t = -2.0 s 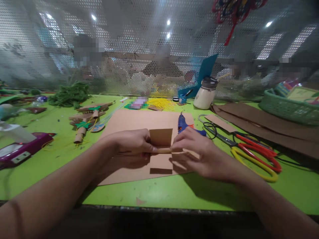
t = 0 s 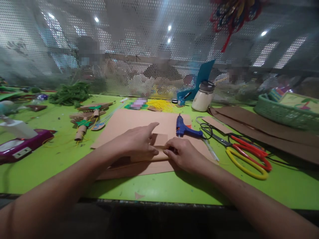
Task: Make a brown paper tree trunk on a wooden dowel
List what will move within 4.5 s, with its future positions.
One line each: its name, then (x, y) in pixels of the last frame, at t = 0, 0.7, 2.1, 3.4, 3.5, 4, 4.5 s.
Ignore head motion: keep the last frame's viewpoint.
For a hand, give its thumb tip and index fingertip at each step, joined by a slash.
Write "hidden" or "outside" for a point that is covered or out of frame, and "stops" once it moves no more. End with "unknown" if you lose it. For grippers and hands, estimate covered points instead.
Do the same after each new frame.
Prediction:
rolled brown paper trunk with fringed end and yellow string: (142, 157) (119, 161) (113, 164) (108, 164) (107, 164) (112, 159) (113, 157)
small brown paper strip: (160, 147) (162, 154) (163, 160) (161, 159) (161, 159) (160, 156) (161, 155)
left hand: (156, 150)/(159, 125) (156, 162)/(157, 162) (159, 161)/(155, 164) (163, 159)/(155, 164) (164, 159)/(155, 164) (154, 158)/(153, 158) (152, 156)/(148, 161)
right hand: (166, 150)/(166, 153) (168, 151)/(166, 153) (160, 162)/(168, 163) (168, 161)/(169, 164) (169, 160)/(170, 165) (169, 157)/(171, 163) (172, 156)/(177, 159)

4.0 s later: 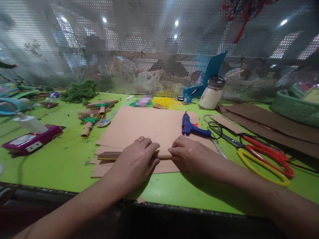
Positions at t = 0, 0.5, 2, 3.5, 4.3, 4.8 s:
rolled brown paper trunk with fringed end and yellow string: (116, 156) (116, 154) (119, 145) stops
small brown paper strip: (164, 155) (165, 154) (165, 147) stops
left hand: (157, 157)/(157, 156) (156, 154)/(152, 160) (157, 147)/(155, 148) (156, 146)/(157, 147) (157, 146)/(154, 153) (158, 146)/(156, 150)
right hand: (174, 156)/(176, 162) (177, 155)/(182, 158) (175, 147)/(179, 153) (172, 148)/(175, 152) stops

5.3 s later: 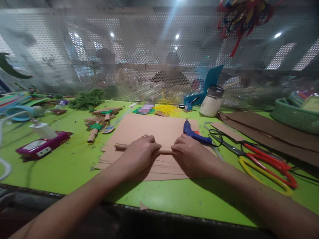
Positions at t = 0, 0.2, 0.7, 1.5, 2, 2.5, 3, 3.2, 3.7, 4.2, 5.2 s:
rolled brown paper trunk with fringed end and yellow string: (125, 147) (126, 145) (128, 144) (129, 143) (121, 134) (175, 119) (168, 104) (169, 107) (167, 114) (170, 120) (174, 118)
small brown paper strip: (165, 151) (166, 149) (166, 148) (166, 146) (169, 142) (182, 124) (180, 121) (179, 123) (174, 131) (175, 134) (178, 133)
left hand: (161, 151)/(160, 156) (160, 150)/(158, 155) (164, 150)/(159, 150) (159, 146)/(158, 149) (159, 140)/(158, 146) (174, 114)/(176, 119) (185, 122)/(188, 126) (184, 125)/(185, 128) (177, 125)/(178, 127) (180, 129)/(175, 132) (179, 129)/(182, 127)
right hand: (175, 154)/(179, 160) (175, 152)/(177, 158) (176, 151)/(176, 155) (174, 149)/(175, 151) (177, 150)/(177, 148) (184, 130)/(188, 140) (190, 128)/(185, 137) (189, 131)/(181, 141) (179, 135)/(179, 150) (171, 140)/(175, 151) (174, 140)/(173, 152)

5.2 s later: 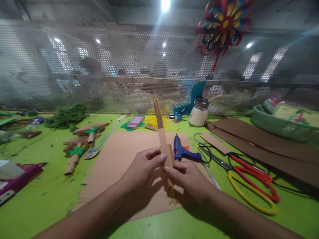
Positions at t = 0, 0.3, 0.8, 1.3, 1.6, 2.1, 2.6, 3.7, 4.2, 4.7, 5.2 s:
rolled brown paper trunk with fringed end and yellow string: (163, 142) (164, 142) (165, 143) (164, 144) (165, 144) (168, 145) (161, 143) (156, 141) (157, 142) stops
small brown paper strip: (168, 158) (169, 159) (169, 161) (167, 158) (167, 158) (168, 161) (164, 154) (157, 151) (158, 153) (160, 155) (160, 155)
blue hot glue gun: (180, 149) (180, 149) (180, 149) (180, 149) (180, 149) (180, 149) (180, 149) (184, 142) (192, 150) (194, 150) (193, 152)
left hand: (169, 156)/(173, 151) (171, 158)/(174, 153) (172, 158)/(176, 160) (170, 154)/(173, 152) (170, 155)/(175, 152) (173, 157)/(176, 162) (167, 152)/(167, 155) (159, 147)/(159, 151) (163, 149)/(163, 151) (164, 151)/(164, 153) (164, 151)/(165, 152)
right hand: (164, 168)/(165, 179) (165, 171)/(167, 185) (166, 173)/(164, 189) (168, 168)/(175, 177) (168, 169)/(174, 178) (170, 173)/(174, 173) (175, 163)/(176, 171) (188, 149)/(184, 143) (191, 157)/(186, 164) (194, 158)/(191, 167) (192, 159)/(189, 167)

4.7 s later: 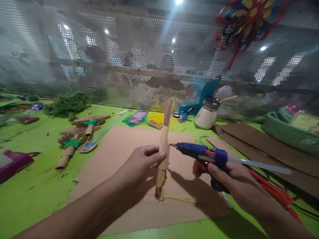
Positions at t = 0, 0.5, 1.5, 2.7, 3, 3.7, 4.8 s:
blue hot glue gun: (205, 157) (204, 160) (204, 161) (206, 157) (204, 163) (208, 157) (209, 156)
right hand: (205, 166)/(198, 175) (202, 168)/(196, 175) (204, 169)/(202, 181) (204, 165)/(206, 181) (203, 173)/(207, 190) (205, 164)/(205, 181) (207, 163)/(206, 180)

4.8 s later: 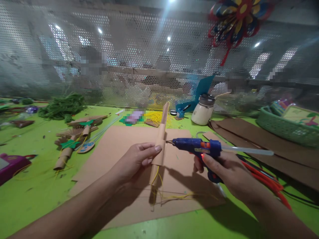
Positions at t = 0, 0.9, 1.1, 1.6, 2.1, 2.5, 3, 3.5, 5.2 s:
small brown paper strip: (159, 155) (158, 153) (157, 152) (157, 151) (156, 150) (156, 149) (156, 149) (156, 148) (158, 152)
blue hot glue gun: (201, 149) (201, 150) (200, 153) (201, 155) (202, 157) (202, 162) (202, 161) (206, 156) (205, 150)
right hand: (200, 156)/(201, 173) (200, 159)/(199, 174) (200, 162)/(201, 177) (200, 165)/(201, 179) (201, 167)/(203, 181) (202, 174)/(203, 185) (201, 173)/(201, 184) (203, 168)/(201, 179) (202, 161)/(199, 172)

